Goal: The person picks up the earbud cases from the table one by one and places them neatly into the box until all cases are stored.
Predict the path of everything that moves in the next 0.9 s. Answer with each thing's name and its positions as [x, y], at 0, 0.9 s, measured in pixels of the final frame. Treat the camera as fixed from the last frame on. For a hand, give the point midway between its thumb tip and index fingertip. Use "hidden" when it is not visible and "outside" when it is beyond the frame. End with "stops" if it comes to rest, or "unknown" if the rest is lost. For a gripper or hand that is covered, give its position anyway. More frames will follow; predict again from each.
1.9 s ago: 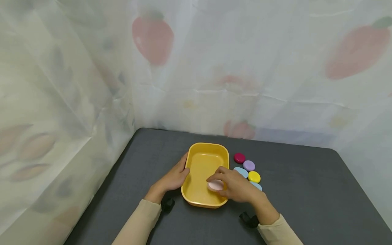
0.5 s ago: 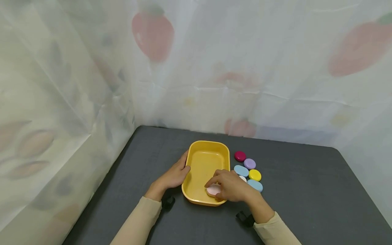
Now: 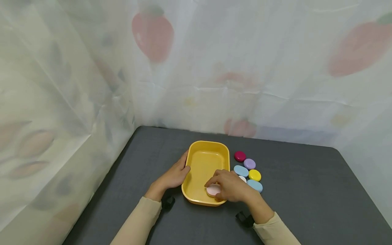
right hand: [205, 194] [208, 184]

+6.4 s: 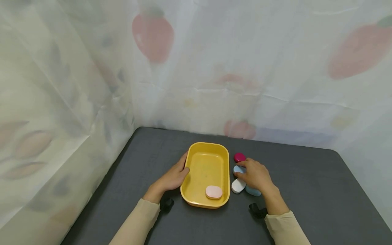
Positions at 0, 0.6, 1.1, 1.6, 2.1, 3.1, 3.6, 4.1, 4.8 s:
light blue earbud case: [240, 171] [239, 169] [240, 167] [239, 165] [237, 164] [231, 164] [228, 166] [222, 168] [218, 172]
right hand: [232, 171] [231, 168] [232, 166] [231, 164] [229, 163] [223, 163] [219, 165] [214, 168] [209, 173]

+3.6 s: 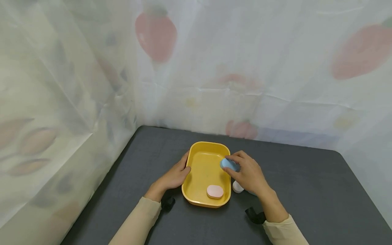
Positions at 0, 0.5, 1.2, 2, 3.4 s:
light blue earbud case: [229, 165] [224, 168] [220, 171] [217, 174] [217, 178]
right hand: [220, 164] [215, 167] [211, 172] [208, 176] [208, 178]

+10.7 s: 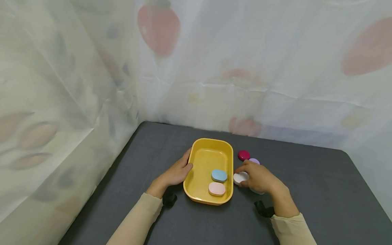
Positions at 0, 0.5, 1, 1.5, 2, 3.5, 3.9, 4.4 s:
white earbud case: [241, 178] [241, 174] [242, 172] [243, 168] [242, 166] [231, 160] [227, 161] [224, 161]
right hand: [232, 181] [231, 175] [233, 173] [236, 170] [235, 169] [223, 163] [219, 164] [216, 163]

